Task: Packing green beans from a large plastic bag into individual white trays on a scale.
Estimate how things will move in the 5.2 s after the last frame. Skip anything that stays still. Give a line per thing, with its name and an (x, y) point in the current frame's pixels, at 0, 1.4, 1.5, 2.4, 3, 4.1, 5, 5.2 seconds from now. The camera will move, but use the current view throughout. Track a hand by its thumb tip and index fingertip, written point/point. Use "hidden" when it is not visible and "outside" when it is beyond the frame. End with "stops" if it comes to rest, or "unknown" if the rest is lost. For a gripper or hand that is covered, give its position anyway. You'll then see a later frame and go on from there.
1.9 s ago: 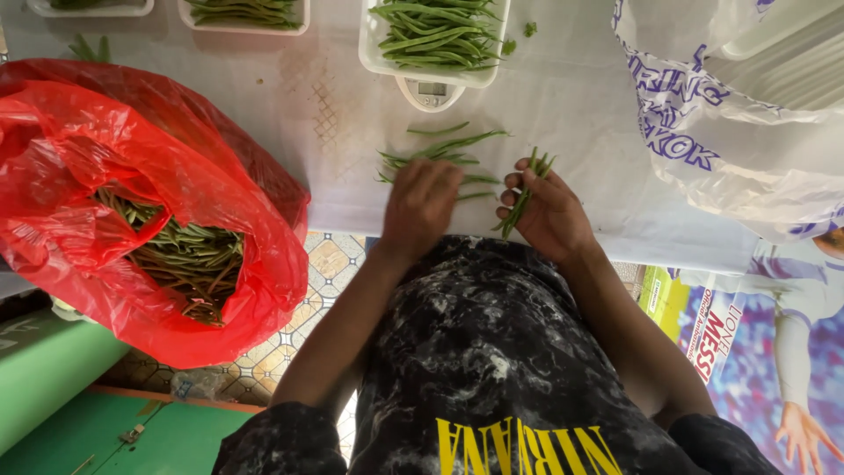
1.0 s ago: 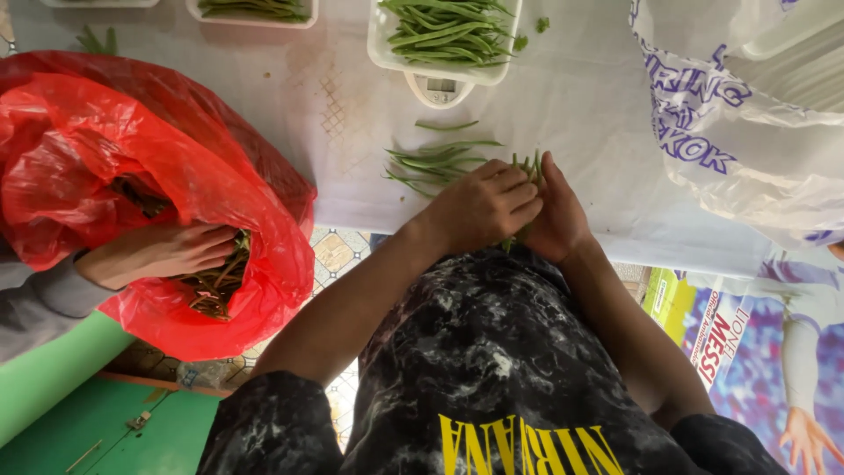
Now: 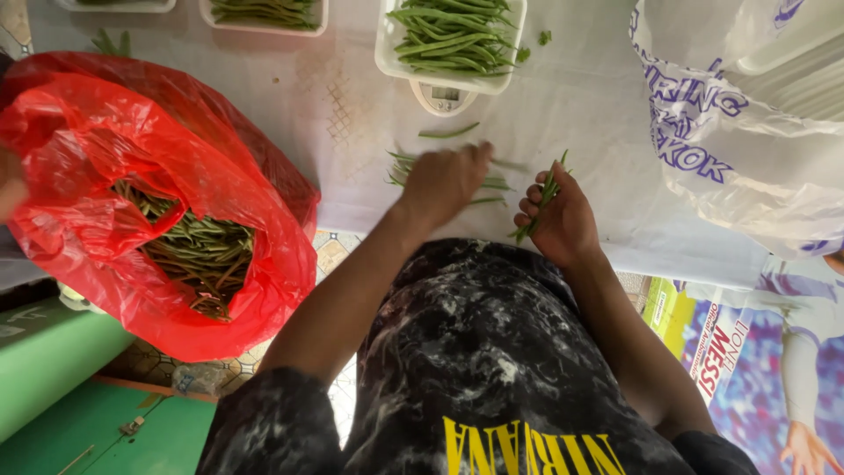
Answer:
bunch of green beans: (543, 197) (552, 206) (556, 211) (540, 206) (531, 205) (556, 218) (533, 210) (535, 193)
left hand: (474, 166)/(478, 156) (466, 189)/(486, 170) (415, 165)/(437, 143) (464, 167)/(464, 157) (523, 228)/(535, 224) (458, 171)/(458, 174) (491, 185)/(496, 171) (530, 210)/(536, 192)
right hand: (559, 169)/(538, 181) (551, 184)/(543, 202) (559, 184)/(550, 199) (542, 176)/(530, 196) (537, 177)/(509, 200) (554, 187)/(553, 214) (563, 177)/(527, 185) (550, 177)/(516, 182)

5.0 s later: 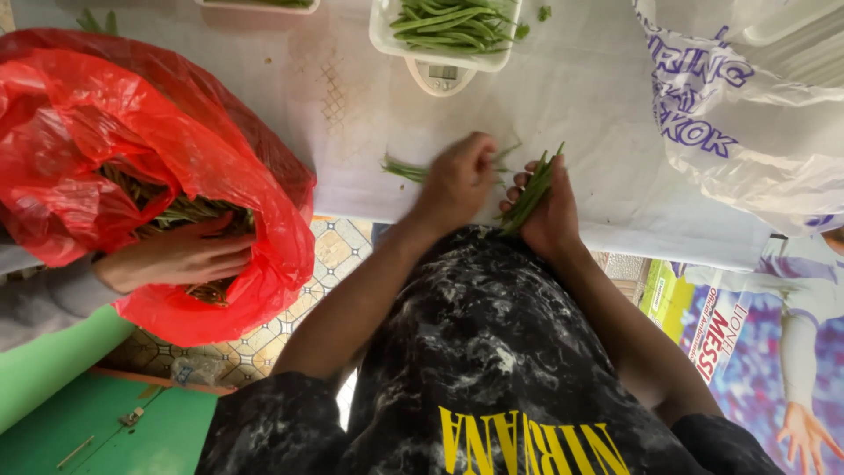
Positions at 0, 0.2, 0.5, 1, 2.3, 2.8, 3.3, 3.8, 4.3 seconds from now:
bunch of green beans: (533, 193) (535, 175) (539, 196) (533, 199) (518, 199) (564, 182) (549, 185) (543, 185) (570, 177)
left hand: (490, 167)/(496, 152) (530, 192)/(536, 173) (493, 155)/(475, 123) (509, 202)/(510, 199) (515, 168)/(518, 180) (431, 179)/(432, 178) (435, 176)/(434, 177) (441, 160)/(449, 163) (476, 184)/(470, 177)
right hand: (563, 158)/(527, 167) (551, 159)/(516, 165) (528, 173)/(530, 176) (548, 160)/(518, 177) (541, 150)/(495, 176) (569, 151)/(561, 162) (563, 151)/(542, 158) (556, 153)/(532, 161) (566, 150)/(562, 174)

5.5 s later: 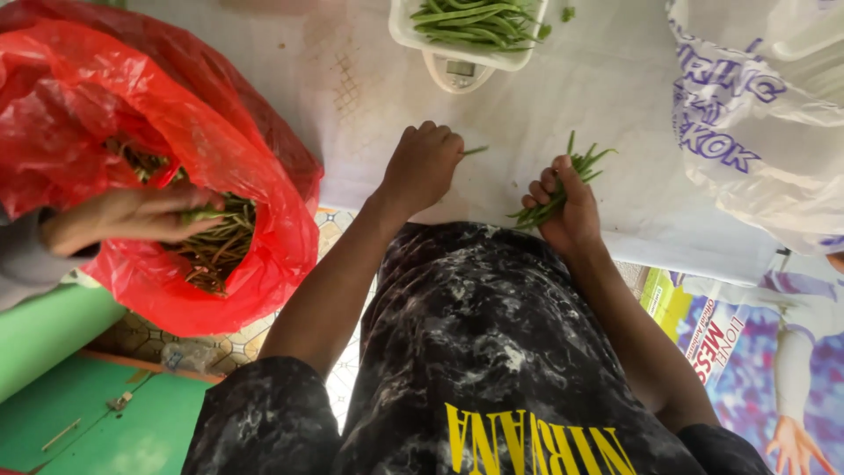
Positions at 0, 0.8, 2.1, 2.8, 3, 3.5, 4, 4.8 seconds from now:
bunch of green beans: (563, 185) (544, 181) (484, 0) outside hidden hidden hidden hidden
long green bean: (470, 152) (464, 171) hidden hidden hidden hidden hidden hidden
left hand: (455, 154)/(452, 161) (454, 167)/(451, 175) outside outside outside outside outside (384, 23)/(392, 23)
right hand: (568, 159)/(554, 172) (555, 151)/(535, 161) (473, 24)/outside (472, 18)/outside outside outside outside outside

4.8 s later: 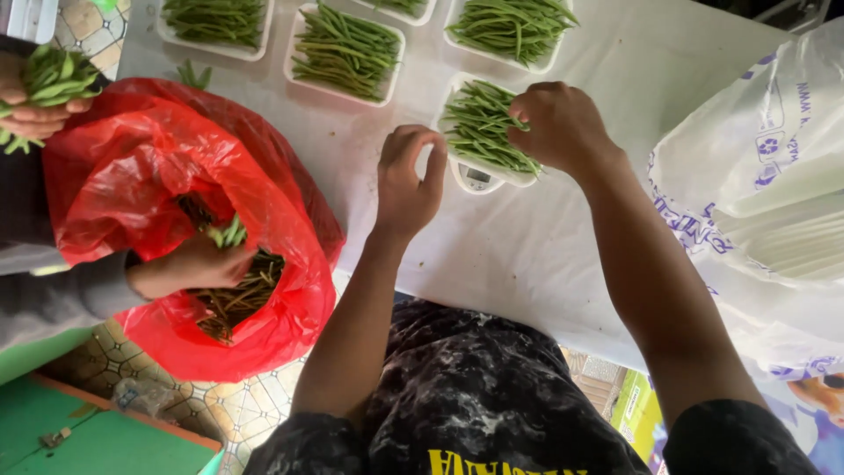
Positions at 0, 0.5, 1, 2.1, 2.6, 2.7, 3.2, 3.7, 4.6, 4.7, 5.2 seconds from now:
small bunch of green beans: (229, 235) (229, 235) (229, 235) (229, 235) (44, 178) outside (469, 77) (523, 121) hidden hidden hidden
left hand: (438, 146)/(443, 145) (118, 224)/(134, 217) (15, 150)/(14, 147) (148, 213)/(88, 123) (104, 151)/(138, 133) (44, 130)/(84, 112) (493, 90)/(448, 115) (529, 141)/(523, 101) (501, 165)/(545, 101) (501, 154)/(540, 106) (509, 162)/(546, 102)
right hand: (512, 128)/(514, 121) (555, 301)/(559, 321) (583, 302)/(582, 308) (589, 289)/(585, 295) (583, 289)/(577, 300) (584, 288)/(579, 299) (582, 287)/(580, 302) stops

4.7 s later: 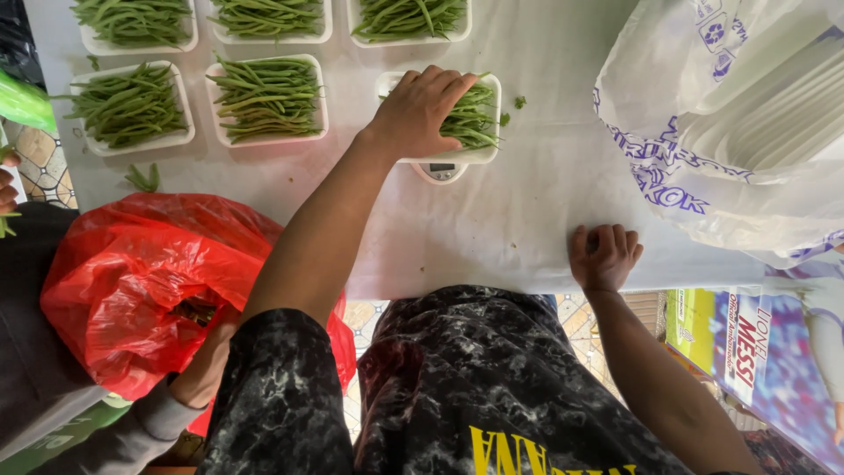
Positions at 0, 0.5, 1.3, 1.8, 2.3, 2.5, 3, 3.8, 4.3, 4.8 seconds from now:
left hand: (454, 142)/(472, 82) (464, 147)/(477, 76) (424, 49)/(419, 31) (459, 163)/(474, 59) (455, 170)/(473, 75) (476, 156)/(473, 47) (122, 282)/(86, 256) (371, 336)/(372, 339) (361, 338)/(362, 347) (397, 325)/(400, 329)

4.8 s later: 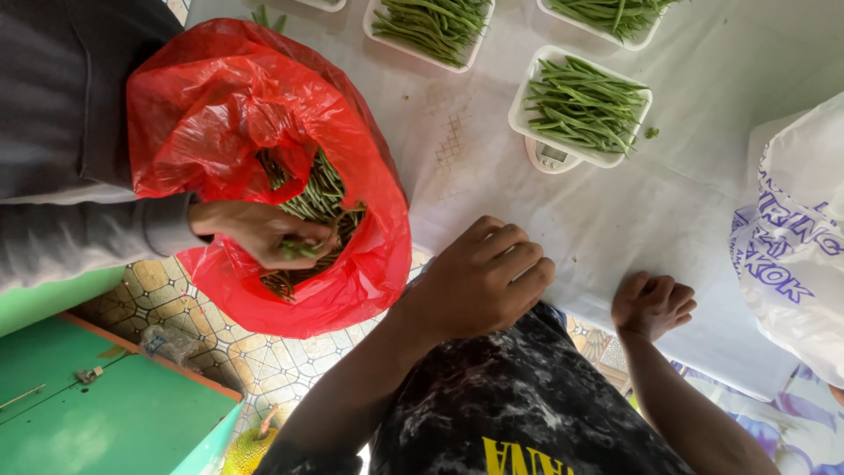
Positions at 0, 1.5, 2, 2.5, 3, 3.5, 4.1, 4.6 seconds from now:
handful of green beans: (301, 248) (301, 248) (357, 227) (347, 214) (631, 97) (613, 98) hidden hidden
single green bean: hidden hidden hidden hidden (468, 149) (445, 151) (431, 152) (594, 72)
left hand: (540, 263)/(538, 269) (376, 255)/(361, 193) (353, 244)/(309, 232) (285, 200)/(310, 192) (603, 93)/(594, 79) (580, 94)/(586, 76) (426, 146)/(430, 137) (585, 84)/(596, 61)

